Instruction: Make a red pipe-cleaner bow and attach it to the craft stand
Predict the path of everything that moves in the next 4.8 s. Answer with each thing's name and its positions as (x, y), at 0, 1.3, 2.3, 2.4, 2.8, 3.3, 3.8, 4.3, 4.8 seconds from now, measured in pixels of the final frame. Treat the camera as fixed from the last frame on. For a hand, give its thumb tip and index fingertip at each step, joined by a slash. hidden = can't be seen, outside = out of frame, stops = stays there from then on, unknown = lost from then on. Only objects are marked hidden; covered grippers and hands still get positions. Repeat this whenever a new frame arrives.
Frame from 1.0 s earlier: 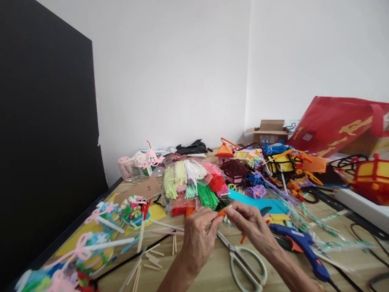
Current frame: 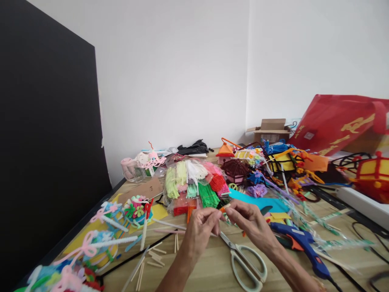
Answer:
orange pipe cleaner coiled on a short stick: (222, 210) (222, 215) (225, 212) (224, 211) (222, 207) (223, 220) (223, 211) (220, 215) (222, 213)
left hand: (222, 211)/(227, 226) (219, 214)/(227, 227) (222, 211)/(230, 228) (223, 210)/(229, 228) (220, 211)/(223, 217) (220, 213)/(233, 230) (221, 213)/(227, 220) (213, 202)/(229, 223) (221, 211)/(229, 228)

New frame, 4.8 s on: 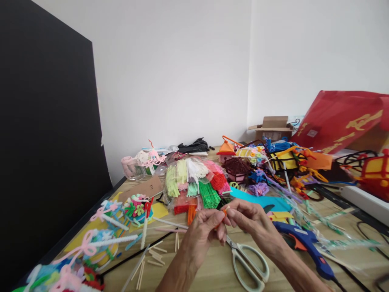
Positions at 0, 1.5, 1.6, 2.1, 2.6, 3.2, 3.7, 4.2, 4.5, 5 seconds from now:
left hand: (223, 211)/(230, 229) (224, 211)/(227, 218) (224, 212)/(225, 213) (221, 210)/(229, 226) (222, 210)/(226, 218) (221, 205)/(229, 224) (224, 209)/(228, 218) (219, 203)/(229, 221) (226, 208)/(231, 221) (223, 203)/(229, 216)
right hand: (230, 210)/(231, 224) (230, 205)/(232, 219) (231, 205)/(232, 218) (229, 207)/(231, 221) (230, 204)/(232, 218) (229, 206)/(230, 222) (229, 204)/(231, 218) (228, 206)/(229, 219) (230, 205)/(227, 213) (230, 204)/(233, 219)

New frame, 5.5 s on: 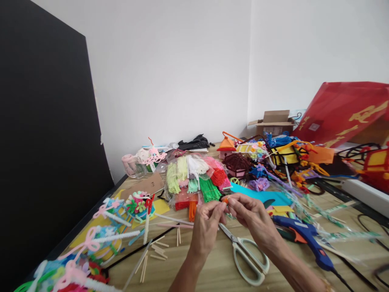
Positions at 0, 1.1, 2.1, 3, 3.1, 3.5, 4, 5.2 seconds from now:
left hand: (225, 202)/(231, 218) (227, 203)/(233, 219) (226, 201)/(231, 214) (221, 199)/(234, 217) (223, 201)/(235, 219) (223, 206)/(228, 208) (222, 199)/(233, 214) (228, 206)/(231, 218)

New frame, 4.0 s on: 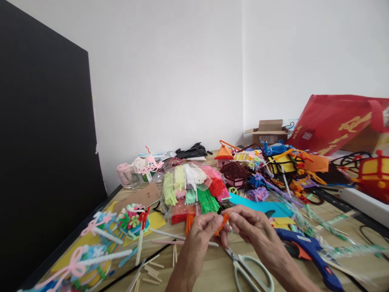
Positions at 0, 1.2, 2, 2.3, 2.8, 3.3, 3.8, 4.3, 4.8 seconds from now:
left hand: (221, 213)/(232, 230) (227, 221)/(231, 235) (225, 217)/(231, 234) (224, 219)/(227, 225) (228, 221)/(232, 238) (223, 219)/(227, 226) stops
right hand: (230, 215)/(222, 225) (228, 213)/(223, 222) (229, 213)/(226, 225) (230, 210)/(224, 216) (228, 216)/(222, 225) (229, 213)/(229, 226) (227, 216)/(222, 224) (228, 213)/(222, 220) (228, 215)/(221, 221)

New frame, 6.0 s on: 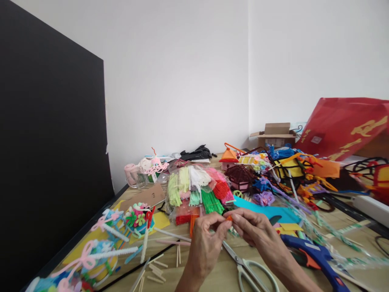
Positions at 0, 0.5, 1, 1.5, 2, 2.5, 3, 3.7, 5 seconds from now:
orange pipe cleaner coiled on a short stick: (229, 219) (227, 226) (228, 219) (227, 229) (229, 215) (227, 214) (226, 216) (228, 218) (228, 228)
left hand: (232, 221)/(233, 235) (225, 214)/(237, 237) (230, 221)/(232, 232) (233, 223)/(238, 237) (232, 218)/(232, 227) (227, 215)/(230, 227) (222, 212)/(223, 217) (226, 219)/(224, 221) (227, 222)/(222, 229)
right hand: (233, 216)/(229, 227) (234, 216)/(234, 231) (234, 214)/(230, 224) (232, 217)/(227, 229) (233, 212)/(225, 214) (233, 213)/(230, 217) (233, 216)/(232, 220) (232, 221)/(232, 224) (233, 228)/(234, 236)

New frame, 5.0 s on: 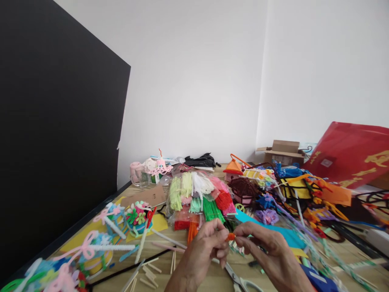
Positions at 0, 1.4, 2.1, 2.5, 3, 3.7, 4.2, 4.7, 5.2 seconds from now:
orange pipe cleaner coiled on a short stick: (231, 237) (232, 226) (234, 225) (233, 228) (233, 228) (228, 229) (232, 228) stops
left hand: (231, 231)/(225, 237) (225, 226)/(226, 225) (224, 223)/(225, 219) (225, 224)/(226, 227) (228, 223)/(226, 227) (222, 219)/(227, 218) (232, 229)/(230, 231) (232, 227)/(232, 230) (230, 229)/(235, 234)
right hand: (236, 237)/(236, 246) (240, 227)/(237, 234) (243, 226)/(241, 232) (242, 229)/(241, 238) (241, 229)/(238, 237) (238, 228)/(235, 237) (236, 229)/(236, 233) (234, 230)/(236, 245) (236, 231)/(239, 245)

